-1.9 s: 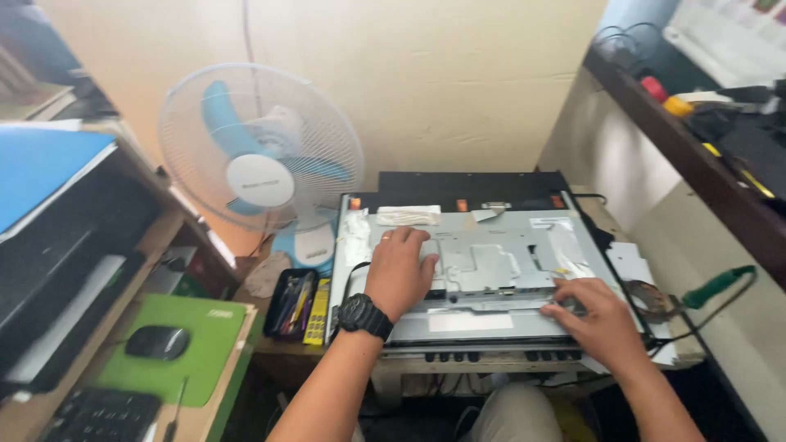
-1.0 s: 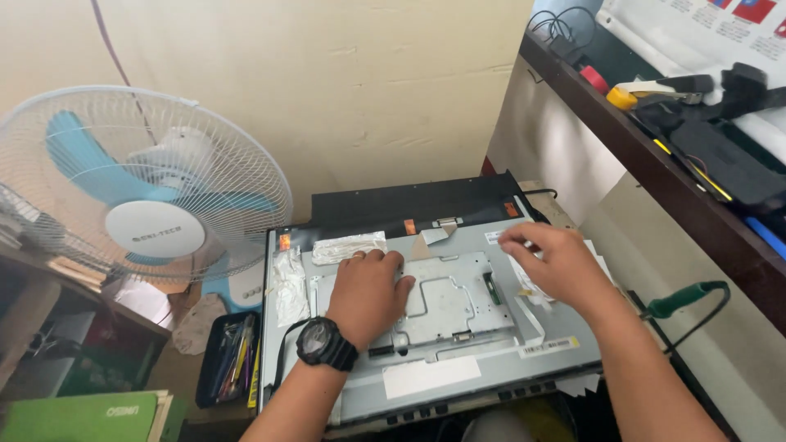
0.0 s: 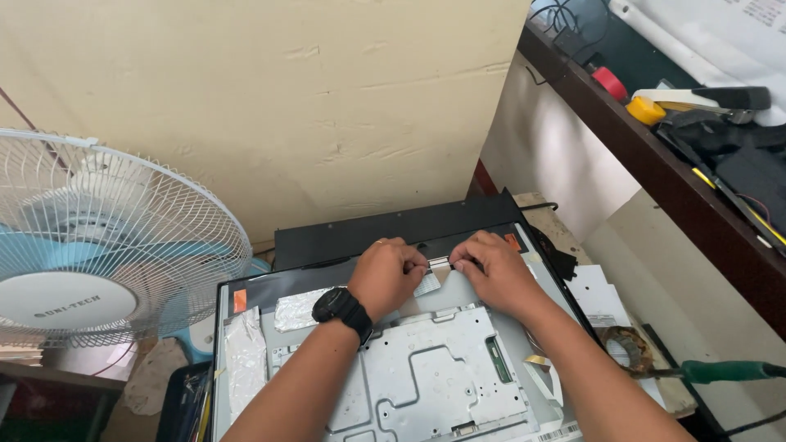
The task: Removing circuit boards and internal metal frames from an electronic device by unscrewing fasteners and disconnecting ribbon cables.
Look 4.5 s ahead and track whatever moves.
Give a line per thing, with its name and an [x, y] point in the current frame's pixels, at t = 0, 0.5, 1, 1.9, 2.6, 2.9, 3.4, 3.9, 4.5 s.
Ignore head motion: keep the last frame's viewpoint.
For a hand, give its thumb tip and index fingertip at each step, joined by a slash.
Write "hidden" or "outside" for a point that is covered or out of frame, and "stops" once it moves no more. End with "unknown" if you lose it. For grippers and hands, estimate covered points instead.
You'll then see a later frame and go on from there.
left hand: [419, 271]/[422, 268] [423, 272]/[426, 269] [424, 273]/[427, 269] [423, 271]/[425, 267] [418, 267]/[420, 261] [418, 259]/[421, 256] [419, 257]/[420, 259] [421, 255]/[421, 257] [435, 253]/[426, 258]

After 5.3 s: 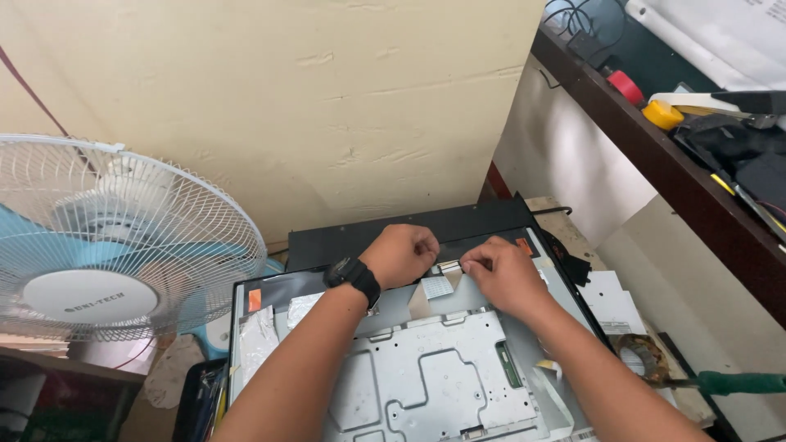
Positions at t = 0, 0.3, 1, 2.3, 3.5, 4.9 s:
right hand: [472, 267]/[467, 263] [442, 273]/[462, 277] [440, 271]/[467, 273] [436, 274]/[459, 257] [439, 275]/[459, 257] [495, 310]/[499, 299]

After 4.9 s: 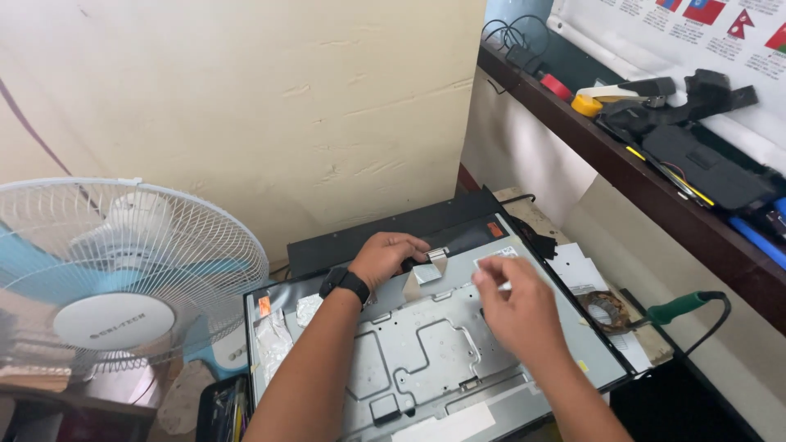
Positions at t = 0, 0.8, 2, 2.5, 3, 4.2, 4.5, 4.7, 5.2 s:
metal frame with circuit boards: [409, 356] [406, 355] [419, 341] [418, 340] [389, 317] [436, 363] [432, 360] [433, 354] [431, 349]
wide flat ribbon cable: [427, 273] [434, 280] [439, 273] [440, 271] [425, 293] [492, 405] [485, 413] [485, 408] [464, 374]
left hand: [414, 250]/[429, 244] [319, 372]/[286, 346] [340, 426]/[320, 375] outside/[271, 393] outside/[207, 390] outside/[314, 408] outside/[311, 405] outside/[312, 405] [344, 434]/[324, 397]
right hand: [478, 277]/[480, 269] [481, 334]/[486, 294] [519, 326]/[532, 277] [533, 311]/[543, 268] [509, 295]/[512, 234] [540, 345]/[527, 314] [538, 364]/[518, 326] [532, 361]/[516, 328] [441, 426]/[430, 400]

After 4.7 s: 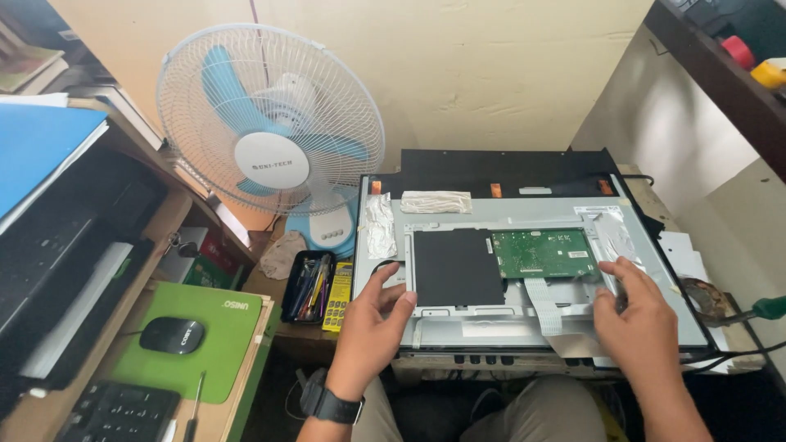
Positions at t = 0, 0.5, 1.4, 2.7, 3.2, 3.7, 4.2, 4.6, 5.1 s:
metal frame with circuit boards: [508, 265] [506, 263] [507, 266] [493, 256] stops
black insulating sheet: [457, 266] [456, 266] [455, 266] [449, 262] [449, 258] [451, 247] [471, 239] [524, 248] [546, 238]
wide flat ribbon cable: [548, 314] [538, 282] [538, 282] [585, 327] [585, 324] [568, 316] [552, 309] [540, 304] [540, 304]
right hand: [606, 294]/[598, 266] [503, 315]/[497, 294] [501, 289]/[500, 294] [467, 258]/[485, 236] [478, 249]/[490, 241] [490, 236]/[477, 234] [508, 239]/[495, 233] [563, 251]/[552, 237] [590, 260]/[604, 229]

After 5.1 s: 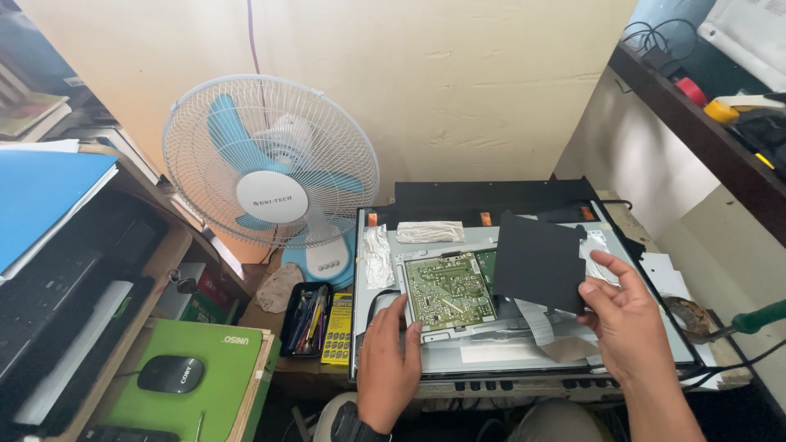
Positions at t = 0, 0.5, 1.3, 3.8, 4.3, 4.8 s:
black insulating sheet: [539, 264] [526, 255] [510, 325] outside stops
left hand: [417, 323]/[406, 296] [416, 325]/[401, 299] [445, 340]/[458, 311] [275, 340]/[276, 329] [397, 336]/[387, 313] [412, 312]/[402, 301]
right hand: [582, 284]/[592, 254] [575, 278]/[574, 260] [571, 317]/[564, 315] unknown

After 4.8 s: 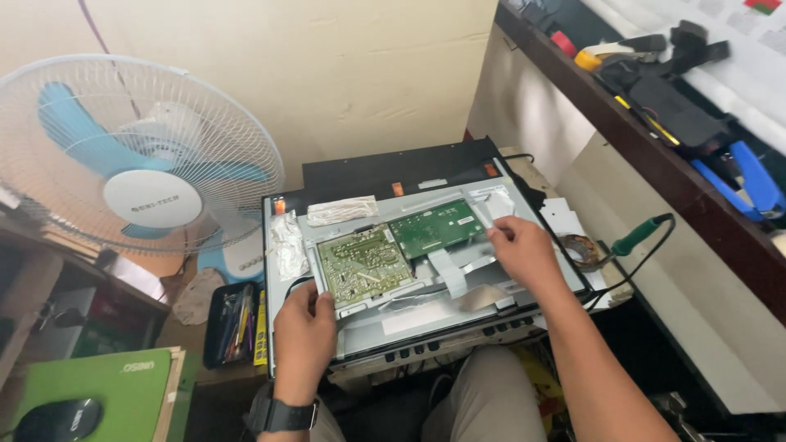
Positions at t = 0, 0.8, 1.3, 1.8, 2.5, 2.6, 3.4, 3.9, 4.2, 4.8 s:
metal frame with circuit boards: [405, 255] [419, 272] [414, 271] [412, 272] [414, 275] [415, 275] [412, 275] stops
wide flat ribbon cable: [453, 277] [462, 310] [455, 310] [452, 311] [452, 310] [449, 308] [425, 288] stops
left hand: [327, 293]/[318, 284] [328, 323]/[322, 304] stops
right hand: [492, 231]/[493, 227] [520, 270]/[520, 255] [510, 271]/[516, 258] [508, 270]/[509, 260] [502, 286]/[509, 266] [465, 303]/[467, 285] [417, 324]/[415, 302] stops

